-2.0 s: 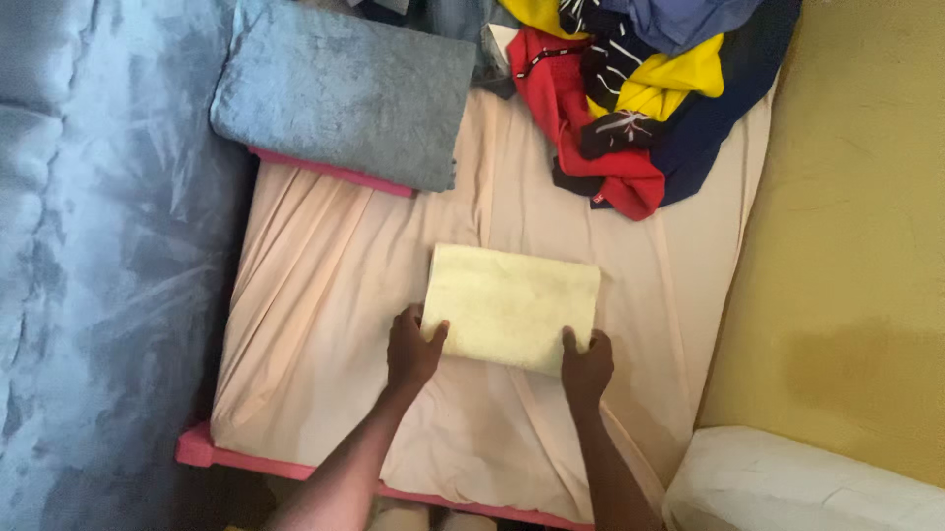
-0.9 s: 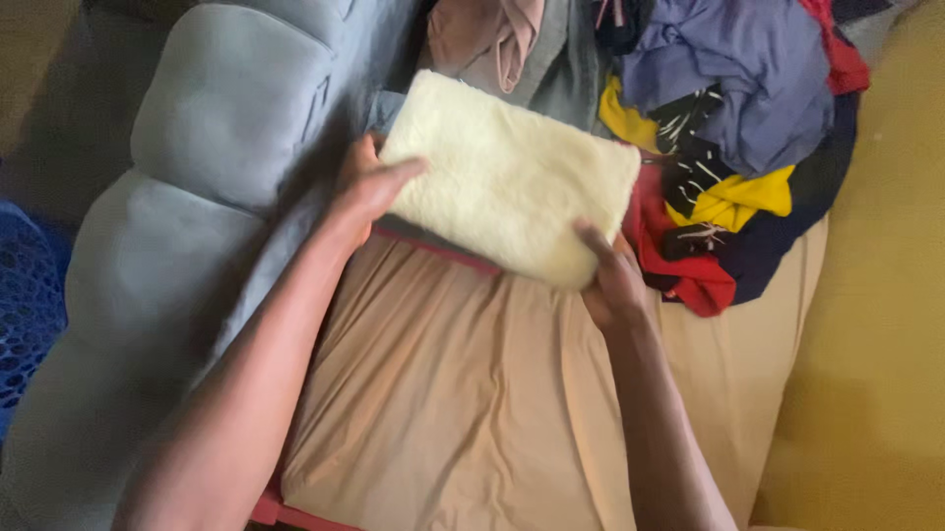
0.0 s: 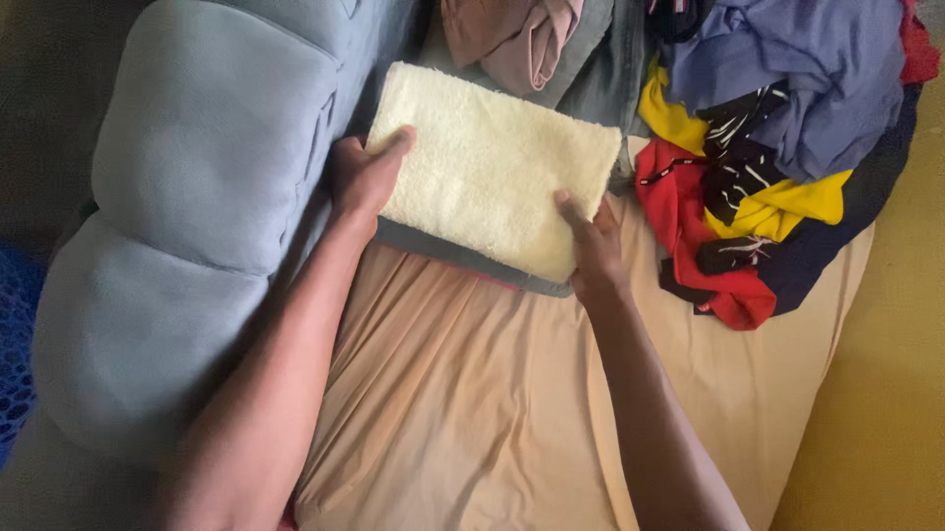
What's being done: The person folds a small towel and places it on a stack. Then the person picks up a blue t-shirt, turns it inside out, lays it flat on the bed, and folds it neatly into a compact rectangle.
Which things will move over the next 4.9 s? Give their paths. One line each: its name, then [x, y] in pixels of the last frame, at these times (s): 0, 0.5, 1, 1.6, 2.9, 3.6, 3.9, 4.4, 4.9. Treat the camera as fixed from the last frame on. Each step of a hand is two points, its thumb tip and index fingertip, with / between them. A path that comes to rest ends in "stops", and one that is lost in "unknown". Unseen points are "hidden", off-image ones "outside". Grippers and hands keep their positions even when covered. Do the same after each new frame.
small pale yellow towel: [490, 171] [477, 189] stops
left hand: [411, 134]/[399, 151] [478, 170]/[462, 114] [483, 169]/[454, 112] [470, 165]/[450, 105] [466, 164]/[437, 108] [454, 174]/[423, 123] [427, 209]/[401, 161] [477, 198]/[474, 148] [475, 155]/[464, 104]
right hand: [561, 202]/[564, 188] [485, 169]/[516, 123] [490, 180]/[522, 130] [482, 181]/[517, 125] [472, 167]/[514, 131] [499, 196]/[530, 160] [547, 244]/[583, 221] [550, 263]/[585, 231] [535, 174]/[572, 143]

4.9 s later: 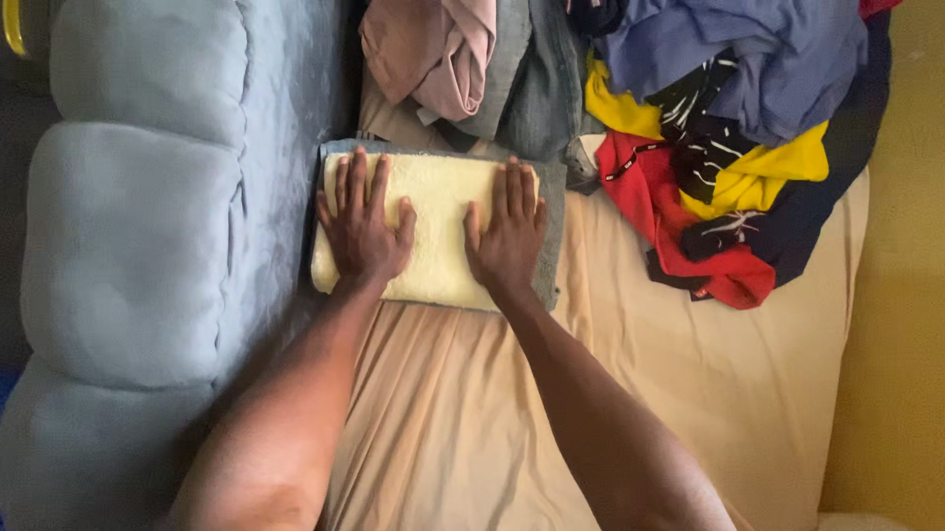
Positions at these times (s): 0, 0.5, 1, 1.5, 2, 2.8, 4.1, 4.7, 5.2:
small pale yellow towel: [428, 230] [428, 230] [424, 236] [410, 201] [409, 212] [424, 217] [388, 247] stops
red garment with black trim: [667, 224] [667, 224] [667, 224] [667, 224] [667, 224] [667, 224] [667, 224] [661, 259] [706, 316]
left hand: [407, 201]/[383, 153] [407, 194]/[371, 148] [377, 278]/[355, 293] [337, 218]/[341, 196] [344, 246]/[343, 238] [414, 215]/[398, 198] [468, 291]/[440, 246] [562, 528]/[548, 481] [687, 505]/[667, 460]
right hand: [472, 206]/[502, 167] [477, 202]/[507, 161] [497, 269]/[534, 271] [492, 245]/[499, 218] [480, 263]/[491, 256] [489, 251]/[548, 217] [647, 289]/[650, 289] [715, 308]/[697, 318] [710, 403]/[700, 400]

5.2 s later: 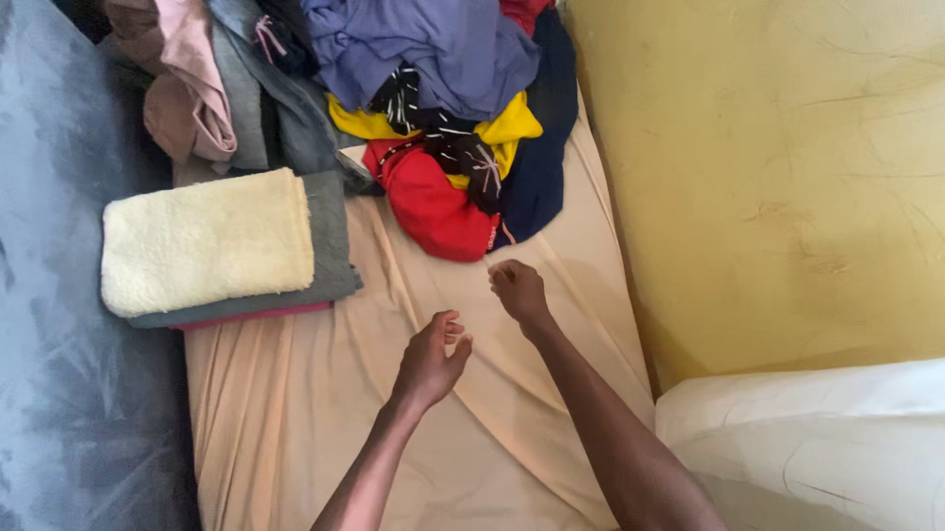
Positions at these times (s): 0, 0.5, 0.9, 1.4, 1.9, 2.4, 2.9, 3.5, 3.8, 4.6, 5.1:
navy blue t-shirt with orange trim: [542, 162] [542, 162] [542, 162] [562, 162] [771, 391] hidden hidden hidden hidden hidden hidden
left hand: [467, 339]/[453, 316] [465, 355]/[448, 325] [451, 379]/[447, 330] [448, 390]/[448, 344] [515, 523]/[492, 462] unknown
right hand: [495, 272]/[491, 274] [531, 255]/[524, 257] [528, 235]/[517, 240] [564, 207]/[567, 211] outside/[929, 372] unknown

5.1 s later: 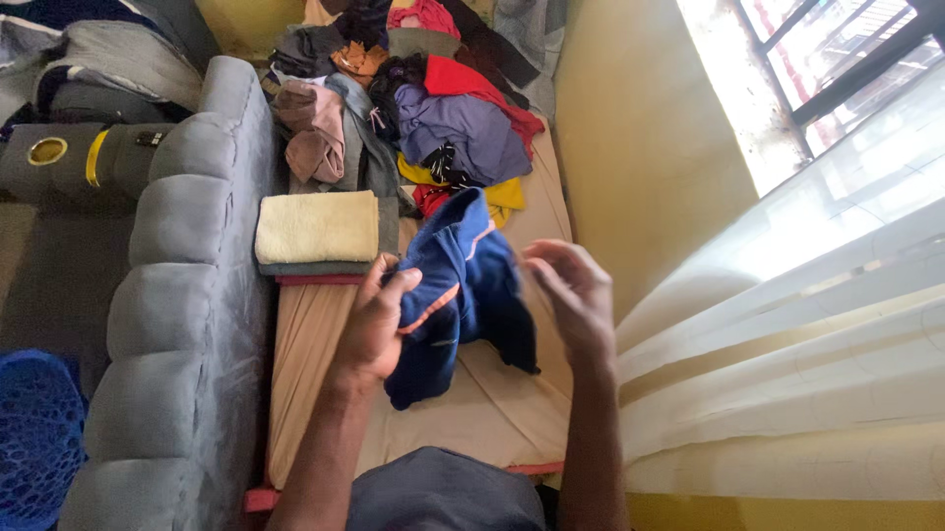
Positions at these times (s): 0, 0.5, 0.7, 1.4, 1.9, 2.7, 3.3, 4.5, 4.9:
navy blue t-shirt with orange trim: [458, 295] [465, 296] [459, 299] [444, 316] [436, 322] [440, 320] [445, 320] [445, 328] [449, 327]
left hand: [416, 269]/[412, 265] [458, 299]/[445, 298] [436, 288]/[433, 285] [427, 274]/[415, 284] [435, 297]/[436, 303] [452, 316]/[456, 293] [452, 298]/[449, 287] [446, 307]/[452, 295] [447, 305]/[458, 293]
right hand: [534, 263]/[536, 246] [487, 256]/[498, 250] [486, 272]/[485, 254] [475, 292]/[484, 288] [465, 319]/[460, 309] [462, 313]/[470, 299] [472, 298]/[463, 286] [470, 307]/[472, 308] [472, 307]/[478, 308]

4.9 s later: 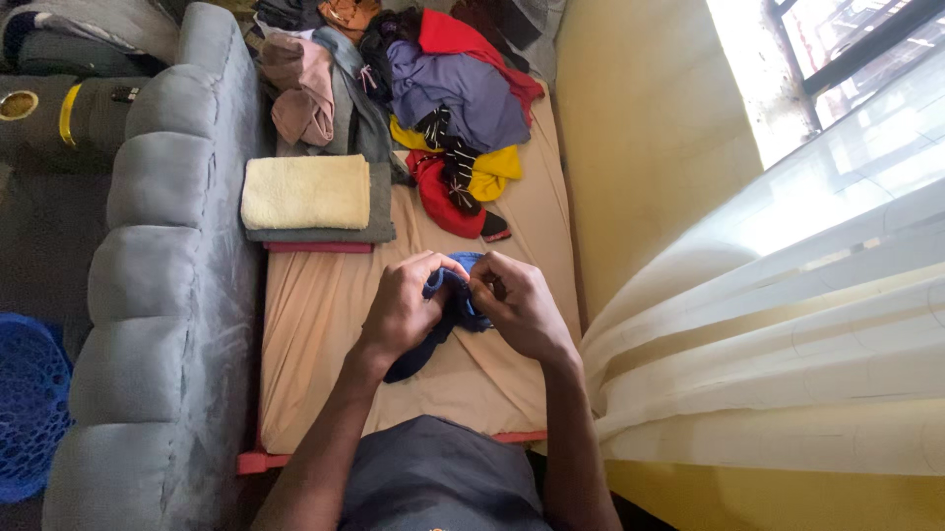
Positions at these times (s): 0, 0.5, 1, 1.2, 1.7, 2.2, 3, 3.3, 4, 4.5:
navy blue t-shirt with orange trim: [450, 307] [434, 309] [450, 317] [451, 325] [458, 287] [453, 249] [500, 298] [504, 289] [519, 262] [491, 273]
left hand: [449, 285]/[460, 272] [443, 295]/[427, 229] [464, 309]/[447, 202] [459, 314]/[451, 203] [460, 261]/[398, 188] [402, 246]/[389, 238] [444, 300]/[433, 250] [413, 252]/[395, 259] [386, 285]/[380, 248] [437, 258]/[422, 254]
right hand: [474, 287]/[480, 288] [461, 313]/[465, 308] [450, 295]/[449, 253] [451, 301]/[445, 255] [505, 204]/[494, 199] [548, 189]/[539, 191] [638, 226]/[634, 235] [671, 199]/[668, 212] [703, 195]/[706, 202] [580, 192]/[576, 197]

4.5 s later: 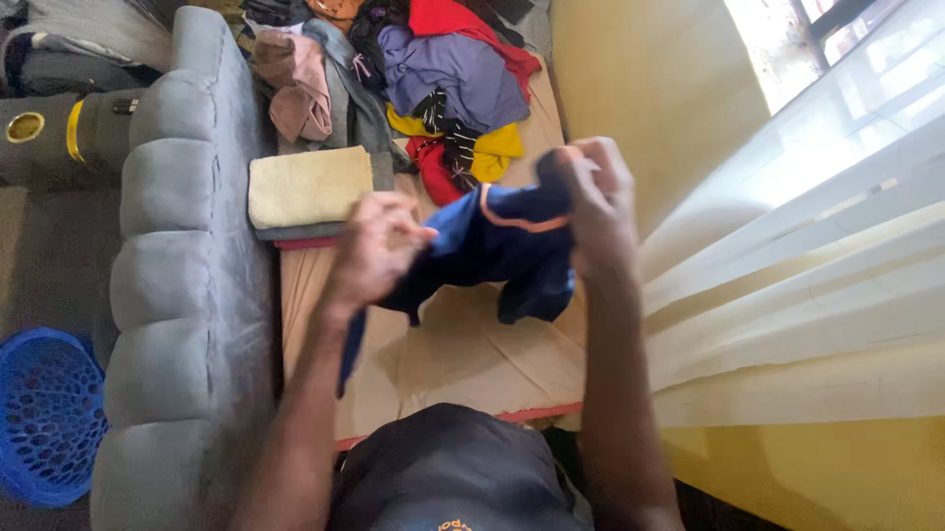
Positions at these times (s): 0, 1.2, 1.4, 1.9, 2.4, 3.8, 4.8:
navy blue t-shirt with orange trim: [484, 248] [426, 214] [450, 235] [464, 266] [463, 257] [482, 260] [482, 263]
left hand: [430, 238]/[415, 236] [400, 195]/[387, 176] [406, 218]/[393, 190] [471, 259]/[465, 219] [474, 266]/[463, 225] [447, 288]/[437, 237] [445, 272]/[401, 205]
right hand: [566, 156]/[562, 162] [510, 234]/[499, 250] [564, 200]/[553, 221] [503, 263]/[514, 185] [485, 225]/[497, 217] [539, 205]/[574, 197] [548, 217]/[569, 203]

